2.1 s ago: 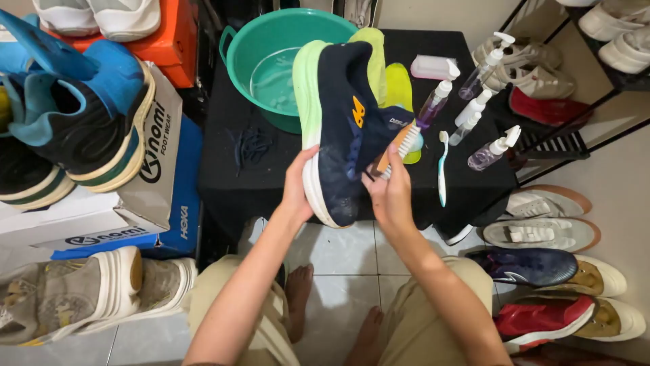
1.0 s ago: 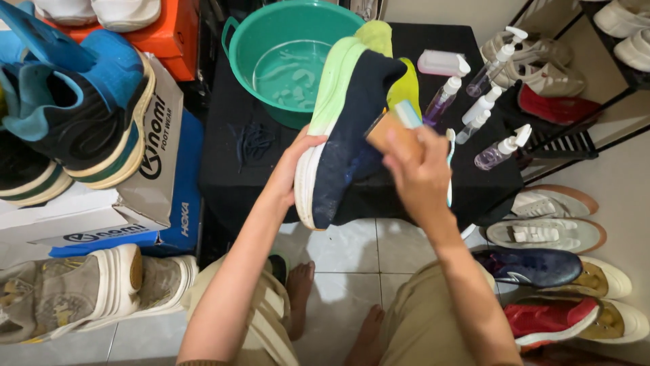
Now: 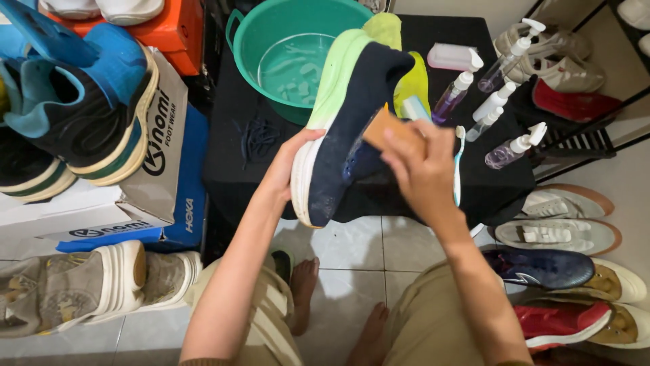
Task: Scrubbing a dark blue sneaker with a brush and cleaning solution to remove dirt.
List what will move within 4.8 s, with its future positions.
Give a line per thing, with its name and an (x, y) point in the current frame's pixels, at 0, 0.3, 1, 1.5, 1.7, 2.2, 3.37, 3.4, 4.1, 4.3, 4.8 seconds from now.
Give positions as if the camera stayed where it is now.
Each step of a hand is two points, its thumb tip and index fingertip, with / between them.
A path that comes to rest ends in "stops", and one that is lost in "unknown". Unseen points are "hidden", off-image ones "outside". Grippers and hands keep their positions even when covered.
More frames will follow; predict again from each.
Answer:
wooden scrub brush: (393, 134) (400, 128) (400, 130) (373, 172) (406, 128) (367, 178) (377, 148) (385, 134) (385, 125) (365, 156) (382, 126)
left hand: (327, 129)/(329, 130) (327, 130)/(327, 129) (327, 130)/(328, 133) (325, 134)/(320, 125) (324, 134)/(320, 125) (324, 130)/(326, 128) (325, 134)/(320, 121) (324, 134)/(319, 121) (327, 133)/(321, 114) stops
right hand: (384, 152)/(386, 128) (391, 145)/(394, 123) (393, 148)/(394, 124) (374, 190)/(366, 172) (400, 147)/(402, 122) (373, 189)/(360, 172) (381, 163)/(381, 151) (387, 151)/(392, 136) (387, 144)/(393, 128) (371, 177)/(376, 165) (384, 145)/(398, 131)

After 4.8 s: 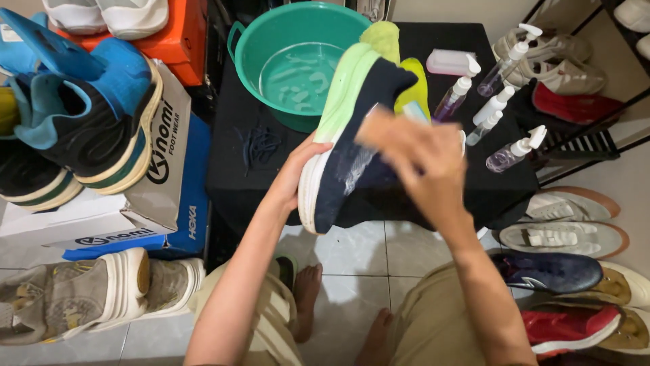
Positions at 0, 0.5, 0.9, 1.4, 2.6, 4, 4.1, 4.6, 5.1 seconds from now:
wooden scrub brush: (384, 131) (389, 136) (368, 167) (369, 166) (382, 149) (392, 130) (359, 171) (364, 167) (371, 179)
left hand: (332, 142)/(327, 122) (333, 143)/(329, 123) (330, 141)/(325, 124) (320, 134)/(328, 139) (332, 139)/(331, 129) (336, 150)/(331, 123) (334, 149)/(330, 124) (325, 141)/(321, 127) (316, 132)/(330, 139)
right hand: (386, 150)/(400, 136) (384, 156)/(392, 133) (377, 179)/(375, 159) (365, 183)/(372, 173) (378, 168)/(382, 147) (385, 149)/(392, 126) (352, 190)/(351, 169) (360, 179)/(361, 166) (367, 192)/(366, 178)

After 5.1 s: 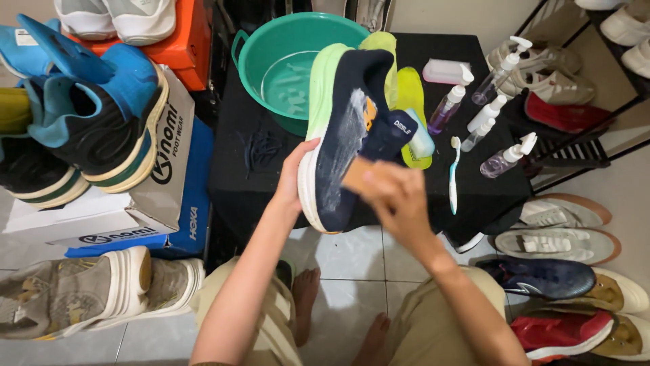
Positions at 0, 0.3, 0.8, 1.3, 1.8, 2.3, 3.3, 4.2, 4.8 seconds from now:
dark blue sneaker with green and white sole: (347, 134) (340, 133) (337, 130) (341, 133) (349, 133) (356, 132) (332, 131) (319, 142) (317, 140)
wooden scrub brush: (369, 179) (374, 177) (347, 216) (373, 185) (354, 213) (351, 215) (365, 215) (346, 221) (350, 178)
left hand: (317, 134)/(330, 141) (309, 130)/(326, 139) (303, 129)/(320, 136) (308, 130)/(325, 139) (317, 132)/(329, 140) (329, 133)/(332, 129) (301, 130)/(321, 135) (290, 175)/(310, 171) (285, 174)/(308, 176)
right hand: (365, 192)/(364, 178) (367, 193)/(371, 176) (351, 233)/(339, 218) (365, 201)/(366, 184) (356, 228)/(350, 222) (354, 225)/(349, 222) (361, 234)/(355, 216) (333, 246)/(339, 224) (344, 193)/(347, 177)

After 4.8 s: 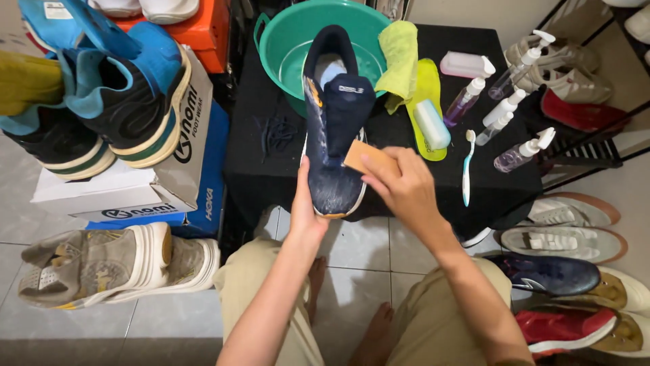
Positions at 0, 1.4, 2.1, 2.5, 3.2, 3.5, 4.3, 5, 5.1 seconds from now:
wooden scrub brush: (370, 161) (364, 173) (358, 186) (354, 196) (348, 198) (359, 184) (347, 228) (363, 214) (378, 184)
right hand: (363, 174)/(366, 159) (355, 190)/(367, 177) (352, 201)/(363, 180) (348, 212)/(355, 203) (332, 212)/(350, 198) (350, 194)/(369, 189) (345, 239)/(336, 233) (359, 230)/(352, 220) (369, 205)/(367, 191)

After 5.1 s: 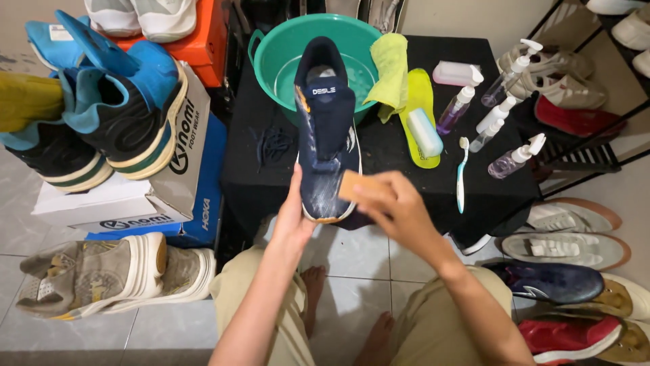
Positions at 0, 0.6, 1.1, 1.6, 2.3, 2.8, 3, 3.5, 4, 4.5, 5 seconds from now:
dark blue sneaker with green and white sole: (327, 132) (325, 127) (330, 125) (342, 127) (331, 129) (327, 129) (328, 128) (348, 134) stops
wooden scrub brush: (365, 189) (351, 227) (354, 204) (339, 212) (413, 159) (384, 164) (382, 161) (394, 168) stops
spray bottle with purple liquid: (456, 109) (456, 109) (456, 109) (456, 109) (456, 109) (456, 109) (456, 109) (456, 109) (463, 126) (395, 199) (401, 182)
left hand: (296, 163)/(319, 167) (294, 161)/(316, 165) (298, 163)/(315, 162) (304, 164)/(310, 158) (295, 161)/(312, 160) (309, 160)/(296, 160) (327, 166)/(296, 158) (317, 174)/(310, 154) (318, 174)/(315, 157) stops
right hand: (359, 210)/(358, 196) (355, 236)/(343, 237) (355, 217)/(345, 211) (342, 222)/(335, 220) (432, 150)/(423, 152) (383, 167)/(393, 150) (384, 164)/(388, 155) (465, 95)/(494, 81) (460, 107)/(463, 99) (375, 199)/(368, 168) (384, 179)/(381, 140)

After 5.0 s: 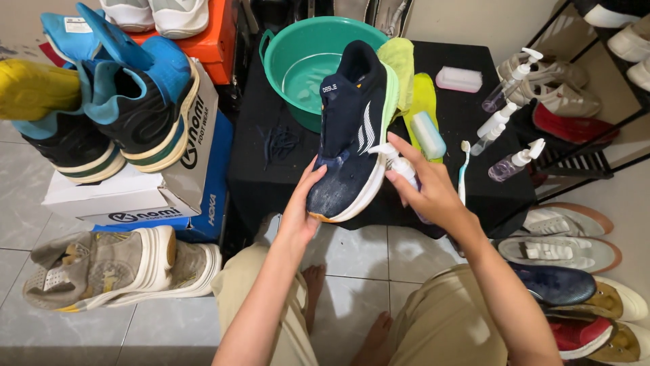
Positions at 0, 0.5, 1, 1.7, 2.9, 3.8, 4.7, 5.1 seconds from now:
dark blue sneaker with green and white sole: (354, 132) (351, 131) (347, 134) (349, 131) (322, 118) (297, 119) (305, 128) (302, 126)
wooden scrub brush: (399, 166) (399, 166) (399, 166) (399, 166) (386, 159) (345, 93) (348, 96) (346, 47)
spray bottle with purple liquid: (406, 178) (400, 165) (405, 132) (429, 106) (464, 114) stops
left hand: (323, 168)/(320, 154) (320, 168)/(320, 155) (317, 169)/(316, 156) (312, 168)/(323, 167) (304, 159)/(291, 143) (285, 158)/(270, 144) (282, 164)/(276, 152) (279, 165)/(284, 152)
right hand: (390, 176)/(389, 137) (381, 154)/(376, 126) (390, 111)/(390, 74) (412, 73)/(443, 34) (374, 171)/(382, 141) (348, 110)/(361, 76) (353, 115)/(356, 95) (341, 65)/(359, 45)

